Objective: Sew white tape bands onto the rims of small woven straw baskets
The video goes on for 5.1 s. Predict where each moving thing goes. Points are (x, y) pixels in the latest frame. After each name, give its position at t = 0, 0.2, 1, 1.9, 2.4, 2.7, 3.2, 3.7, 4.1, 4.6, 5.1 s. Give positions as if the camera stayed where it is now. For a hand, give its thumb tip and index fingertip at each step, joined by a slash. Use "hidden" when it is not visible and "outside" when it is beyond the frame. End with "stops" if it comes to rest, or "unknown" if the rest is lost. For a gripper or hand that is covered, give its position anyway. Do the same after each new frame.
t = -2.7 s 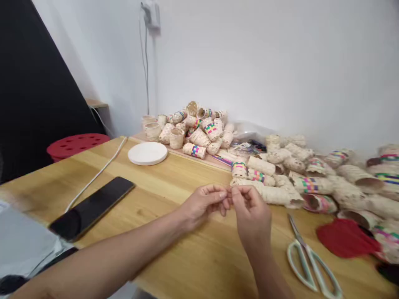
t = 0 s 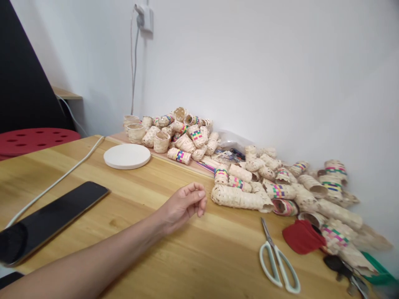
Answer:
sewing needle: hidden hidden (215, 203) (204, 188) (207, 190) (208, 191) (213, 199) (211, 197) stops
thin white thread: hidden hidden (216, 205) hidden hidden hidden (214, 191) (216, 190) (213, 194) stops
left hand: (207, 193)/(204, 193) (206, 191)/(202, 191) (215, 205)/(216, 206) (205, 188)/(202, 192) (207, 191)/(207, 191) (208, 193)/(210, 194) (213, 202)/(214, 207) (212, 198)/(209, 205) stops

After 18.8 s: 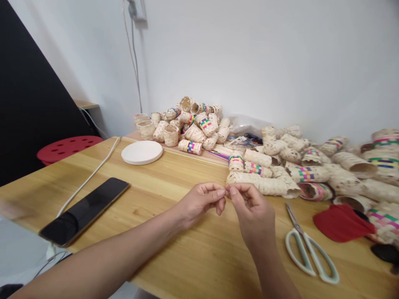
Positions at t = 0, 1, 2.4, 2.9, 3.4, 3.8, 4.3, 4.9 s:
left hand: (227, 191)/(226, 200) (228, 191)/(225, 199) (228, 192)/(225, 199) (228, 192)/(226, 199) (229, 191)/(226, 199) (230, 191)/(225, 196) (224, 189)/(230, 189) (222, 189)/(224, 191)

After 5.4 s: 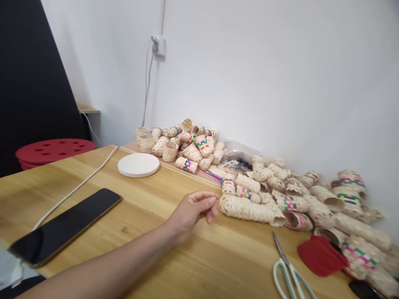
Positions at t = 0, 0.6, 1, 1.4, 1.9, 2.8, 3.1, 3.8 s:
sewing needle: (218, 197) (243, 195) (234, 200) (237, 203) (233, 178) (229, 172) stops
thin white thread: (235, 206) (254, 196) (237, 201) (240, 204) (237, 179) (233, 171) stops
left hand: (219, 200)/(219, 201) (243, 197)/(239, 201) (236, 201)/(236, 206) (240, 205)/(238, 210) (235, 179)/(235, 185) (231, 172)/(231, 177) stops

